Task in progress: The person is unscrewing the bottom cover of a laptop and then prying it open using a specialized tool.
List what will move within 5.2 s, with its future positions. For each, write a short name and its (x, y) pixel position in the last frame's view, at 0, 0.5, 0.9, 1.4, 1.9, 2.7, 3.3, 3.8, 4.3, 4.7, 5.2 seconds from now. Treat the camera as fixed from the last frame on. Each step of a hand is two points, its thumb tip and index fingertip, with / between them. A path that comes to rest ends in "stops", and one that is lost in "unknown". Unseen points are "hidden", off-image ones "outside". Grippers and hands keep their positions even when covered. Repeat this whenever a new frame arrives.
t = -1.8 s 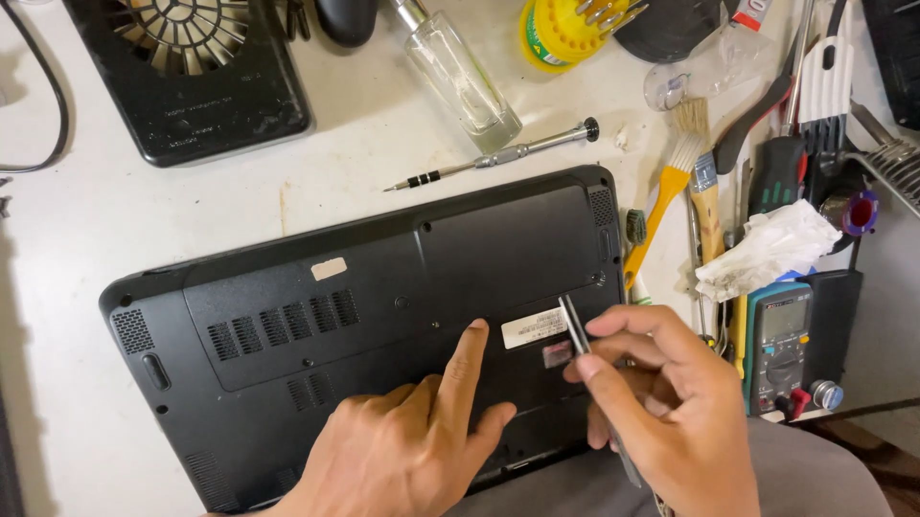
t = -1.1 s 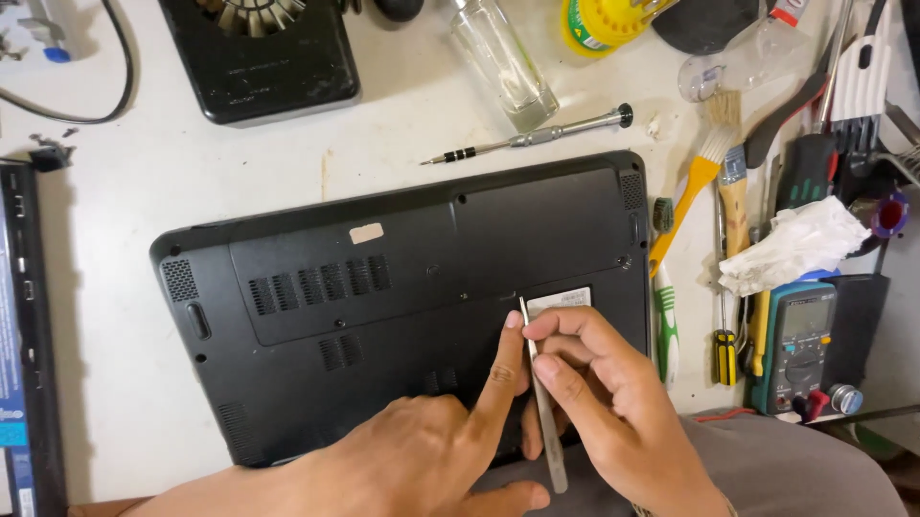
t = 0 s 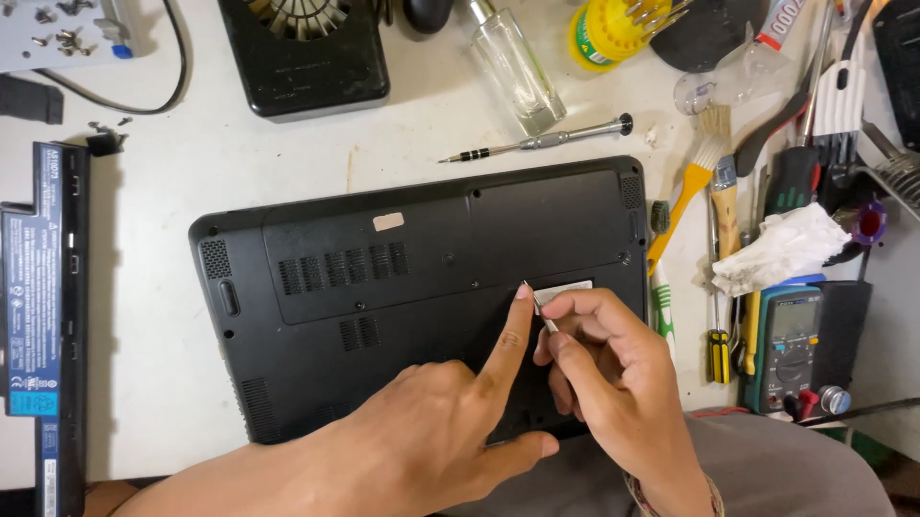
black laptop: (424, 309) (424, 309) (433, 316) (431, 319) (418, 382) (487, 343) (505, 420) (452, 326) (388, 282) (378, 280) (416, 232)
metal tweezers: (552, 327) (640, 286) (682, 288) (670, 243) (642, 168) (646, 404) (754, 418) outside outside outside (434, 87)
left hand: (542, 438)/(507, 295) (545, 424)/(505, 287) (525, 386)/(528, 296) (336, 346)/(224, 262) (301, 496)/(227, 438) (462, 211)/(391, 184) (417, 281)/(364, 261) (398, 411)/(372, 390) (466, 406)/(429, 345) (463, 394)/(443, 326) (398, 421)/(408, 377)
right hand: (556, 346)/(544, 316) (636, 316)/(646, 284) (629, 301)/(647, 303) (576, 278)/(651, 280) (547, 217)/(627, 203) (605, 367)/(637, 387) (669, 380)/(727, 413) (598, 36)/(604, 14) (405, 13)/outside outside (418, 12)/(479, 29)

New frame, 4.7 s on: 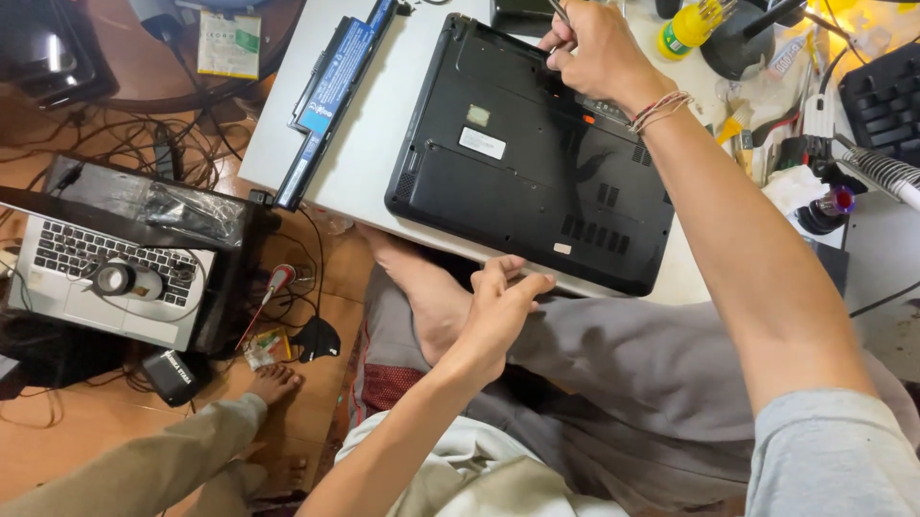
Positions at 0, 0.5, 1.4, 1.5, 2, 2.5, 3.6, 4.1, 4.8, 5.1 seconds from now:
black laptop: (535, 158) (544, 159) (514, 184) stops
metal tweezers: (559, 13) (581, 91) (620, 234) (617, 246) (577, 266) (522, 306) (496, 313) (483, 305) (495, 294) (527, 189)
left hand: (544, 277)/(522, 262) (497, 280)/(506, 262) (490, 299)/(513, 266) (487, 297)/(507, 262) (471, 296)/(465, 250) (468, 297)/(467, 251) (471, 301)/(478, 255) (461, 305)/(464, 251) (468, 300)/(469, 246) (458, 268)/(457, 225)
right hand: (561, 59)/(573, 44) (579, 63)/(603, 80) (647, 250)/(636, 233) (641, 262)/(632, 250) (602, 287)/(598, 276) (517, 306)/(520, 297) (488, 297)/(498, 296) (479, 291)/(488, 295) (488, 283)/(498, 284) (541, 210)/(539, 200)

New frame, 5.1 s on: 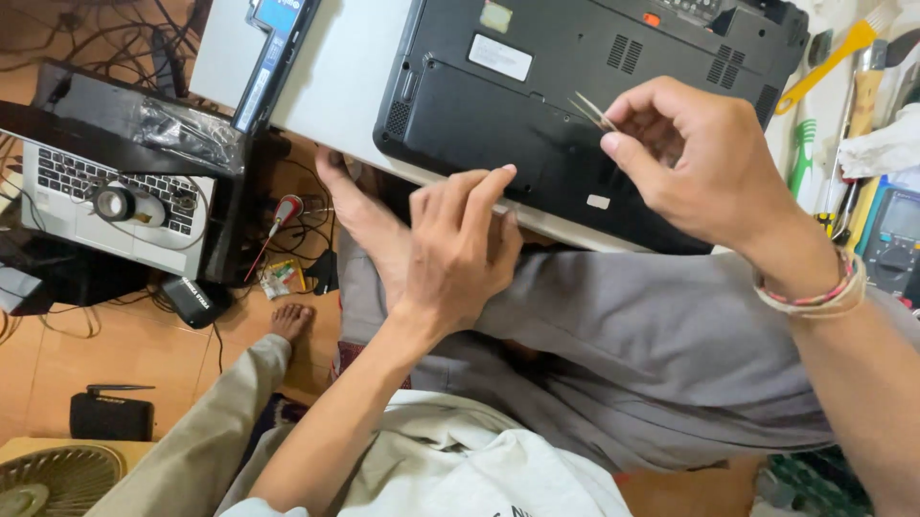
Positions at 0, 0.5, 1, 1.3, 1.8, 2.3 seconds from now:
metal tweezers: (601, 118) (567, 85) (545, 89) (547, 86) (613, 70) (646, 70)
left hand: (507, 218)/(508, 167) (497, 185)/(485, 130) (508, 175)/(477, 105) (532, 128)/(492, 69) (545, 104)/(494, 61) (554, 105)/(500, 84)
right hand: (618, 146)/(616, 133) (582, 80)/(575, 79) (570, 89)/(556, 84) (566, 83)/(555, 79) (628, 74)/(621, 67) (554, 150)/(559, 127)

